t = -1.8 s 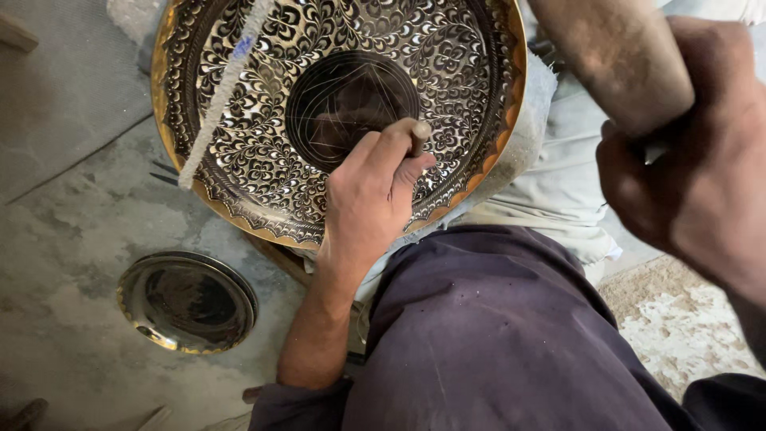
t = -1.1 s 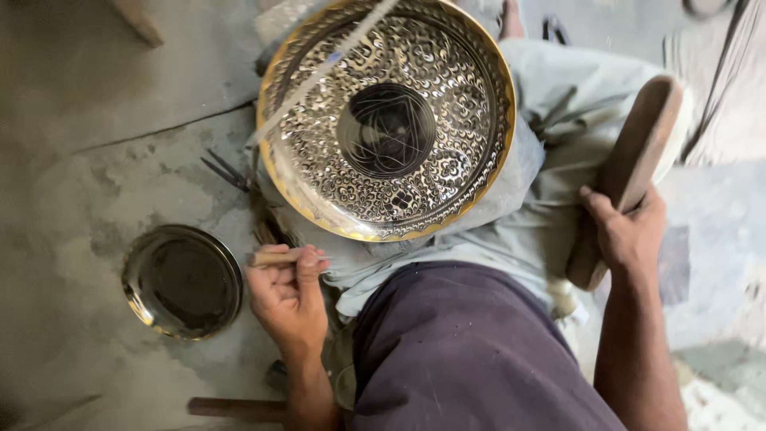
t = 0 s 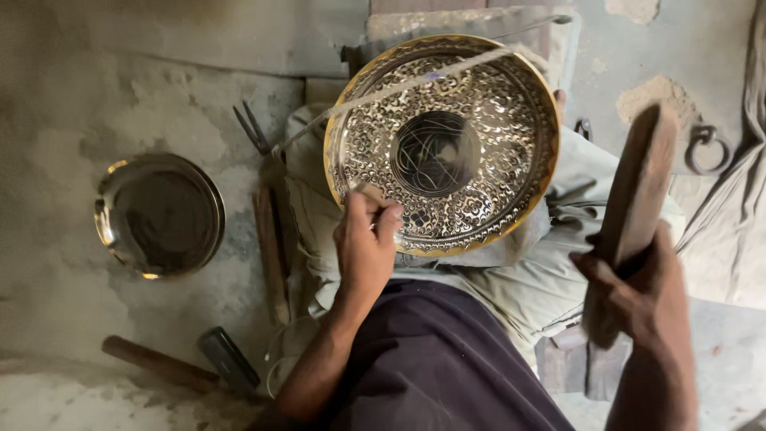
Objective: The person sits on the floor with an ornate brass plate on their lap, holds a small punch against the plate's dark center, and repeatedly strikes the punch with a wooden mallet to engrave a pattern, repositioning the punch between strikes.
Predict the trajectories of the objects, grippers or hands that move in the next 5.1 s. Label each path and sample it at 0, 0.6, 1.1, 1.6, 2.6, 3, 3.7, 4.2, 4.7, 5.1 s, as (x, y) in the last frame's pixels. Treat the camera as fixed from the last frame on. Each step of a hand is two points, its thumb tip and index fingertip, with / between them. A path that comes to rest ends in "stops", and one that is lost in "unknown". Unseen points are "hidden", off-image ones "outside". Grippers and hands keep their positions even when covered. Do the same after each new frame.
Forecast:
wooden mallet: (628, 221) (507, 146) (485, 151) (483, 167) (488, 158) (498, 162) (500, 164) (479, 174) (507, 168) (512, 176)
small engraving punch: (377, 201) (389, 209) (383, 225) (384, 232) (386, 236) (388, 235) (390, 238) hidden hidden hidden
left hand: (396, 205)/(382, 203) (404, 207)/(390, 198) (399, 213)/(384, 211) (398, 220)/(380, 217) (402, 226)/(385, 222) (404, 226)/(386, 230) (405, 226)/(391, 226) (407, 226)/(390, 231) (407, 220)/(393, 218) (407, 221)/(394, 221)
right hand: (576, 255)/(610, 227) (502, 137)/(478, 109) (477, 159)/(454, 129) (475, 175)/(444, 135) (490, 172)/(444, 133) (496, 178)/(455, 135) (509, 184)/(469, 139) (508, 179)/(476, 134) (513, 183)/(480, 132) (519, 189)/(486, 143)

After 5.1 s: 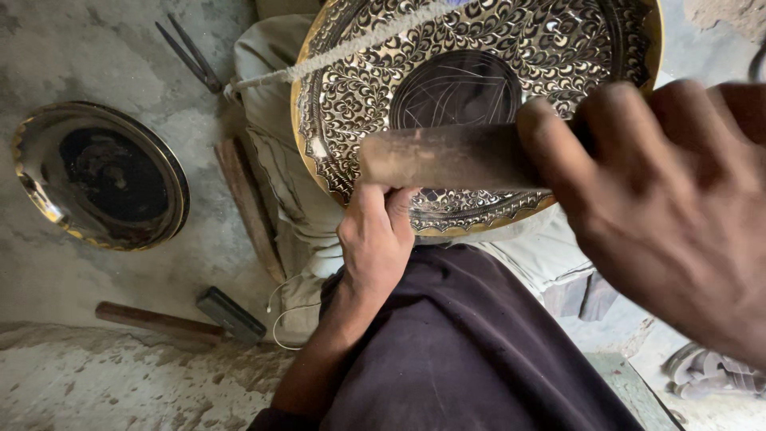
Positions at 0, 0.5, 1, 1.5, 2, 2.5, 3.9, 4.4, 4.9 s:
wooden mallet: (569, 150) (559, 167) (576, 140) (587, 164) (652, 178) (628, 155) (622, 153) (618, 160) (609, 185)
small engraving punch: hidden hidden (402, 177) (390, 189) (438, 170) (439, 171) (446, 173) stops
left hand: (409, 187)/(392, 186) (406, 191)/(396, 186) (417, 178)/(401, 161) (415, 176)/(393, 170) (455, 183)/(442, 167) (454, 186)/(438, 174) (453, 188)/(449, 164) (456, 190)/(452, 163) (456, 188)/(463, 159)
right hand: (575, 165)/(535, 99) (586, 177)/(552, 128) (590, 153)/(580, 71) (611, 180)/(579, 107) (664, 192)/(618, 132) (636, 185)/(617, 106) (627, 193)/(621, 119) (640, 190)/(628, 123) (639, 205)/(625, 143)

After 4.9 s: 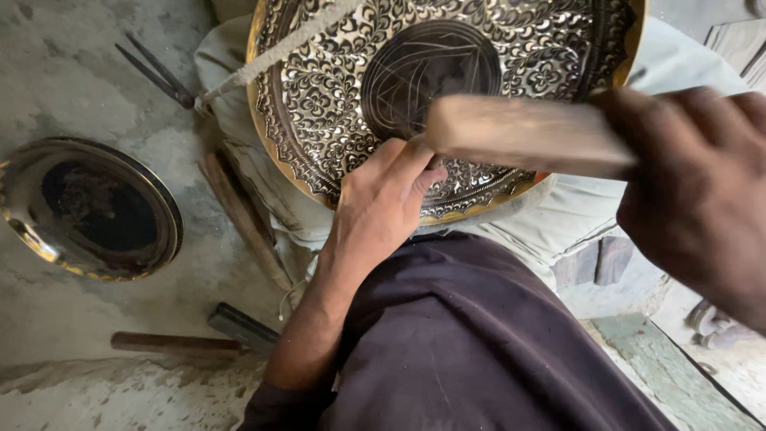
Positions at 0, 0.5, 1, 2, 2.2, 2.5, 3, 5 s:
wooden mallet: (604, 141) (622, 106) (617, 136) (656, 80) (630, 94) (691, 68) (689, 70) (640, 136)
small engraving punch: (432, 159) (433, 156) (427, 153) (427, 148) (427, 148) (428, 147) (431, 147) (250, 215)
left hand: (442, 168)/(445, 136) (443, 169)/(440, 139) (440, 161)/(425, 145) (441, 157)/(430, 136) (442, 158)/(431, 137) (443, 156)/(432, 135) (441, 157)/(436, 130) (288, 212)/(266, 204)
right hand: (640, 158)/(617, 93) (652, 119)/(632, 56) (660, 154)/(621, 93) (639, 124)/(643, 33) (620, 132)/(648, 64) (665, 117)/(639, 54) (625, 122)/(631, 60) (534, 130)/(556, 111)

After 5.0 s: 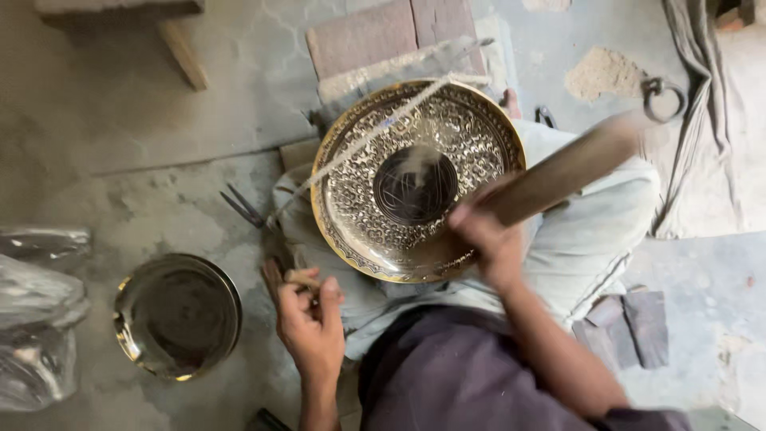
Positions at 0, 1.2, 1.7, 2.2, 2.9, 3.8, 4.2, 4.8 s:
wooden mallet: (533, 192) (644, 259) (632, 286) (628, 296) (633, 242) (595, 217) (589, 225) (591, 224)
small engraving punch: (304, 283) (369, 283) (345, 255) (471, 192) stops
ornate engraved brass plate: (416, 183) (423, 183) (432, 189) stops
left hand: (329, 279)/(315, 276) (379, 279)/(369, 266) (366, 268)/(351, 249) (473, 211)/(480, 182) (474, 214)/(479, 189) stops
right hand: (473, 198)/(483, 186) (592, 251)/(592, 249) (616, 267)/(614, 273) (596, 285)/(605, 286) (602, 268)/(651, 225) (606, 249)/(611, 194) (602, 256)/(614, 204) (610, 252)/(612, 199)

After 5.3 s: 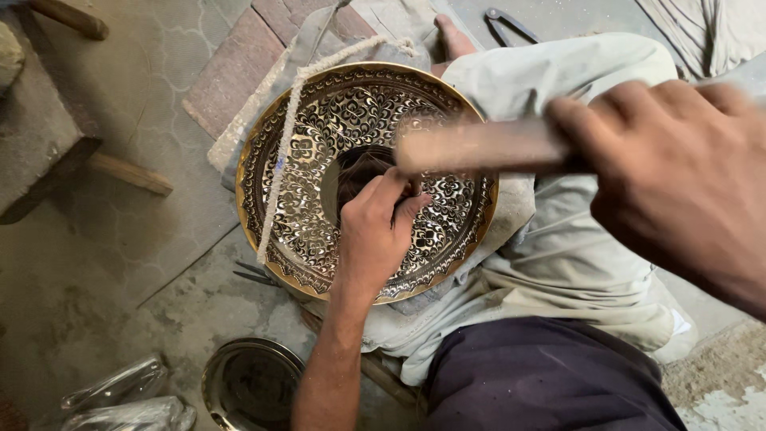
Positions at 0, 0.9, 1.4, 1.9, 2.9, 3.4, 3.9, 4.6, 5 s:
wooden mallet: (563, 144) (599, 196) (608, 172) (589, 214) (600, 225) (591, 258) (629, 246) (604, 270) (619, 260)
small engraving punch: (414, 183) (439, 215) (448, 214) (449, 219) (464, 221) (466, 222) (474, 229) (479, 231) (483, 230)
left hand: (427, 193)/(413, 175) (438, 235)/(439, 203) (441, 236)/(445, 209) (440, 237)/(445, 214) (435, 242)/(455, 218) (432, 243)/(458, 221) (430, 240)/(461, 221) (435, 243)/(464, 224) (439, 240)/(467, 224)
right hand: (604, 162)/(571, 93) (618, 216)/(594, 159) (585, 237)/(594, 168) (588, 234)/(589, 182) (598, 267)/(604, 213) (590, 287)/(603, 225) (584, 300)/(605, 235) (604, 321)/(624, 257) (587, 301)/(612, 245)

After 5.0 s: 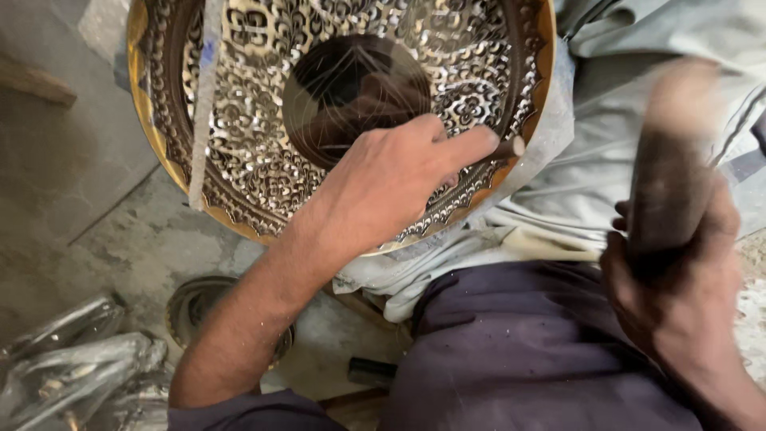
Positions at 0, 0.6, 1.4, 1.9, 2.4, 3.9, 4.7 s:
wooden mallet: (668, 192) (647, 182) (673, 114) (678, 124) (750, 101) (657, 160) (654, 156)
small engraving punch: (503, 151) (501, 147) (481, 134) (483, 133) (485, 133) (490, 139) (418, 166)
left hand: (442, 163)/(482, 142) (443, 161)/(486, 141) (456, 165)/(475, 122) (457, 164)/(475, 129) (453, 161)/(476, 126) (451, 166)/(480, 130) (419, 192)/(418, 164)
right hand: (612, 239)/(667, 173) (629, 219)/(680, 144) (688, 167)/(696, 90) (655, 177)/(684, 95) (648, 164)/(675, 101) (643, 185)/(665, 104) (650, 201)/(662, 147)

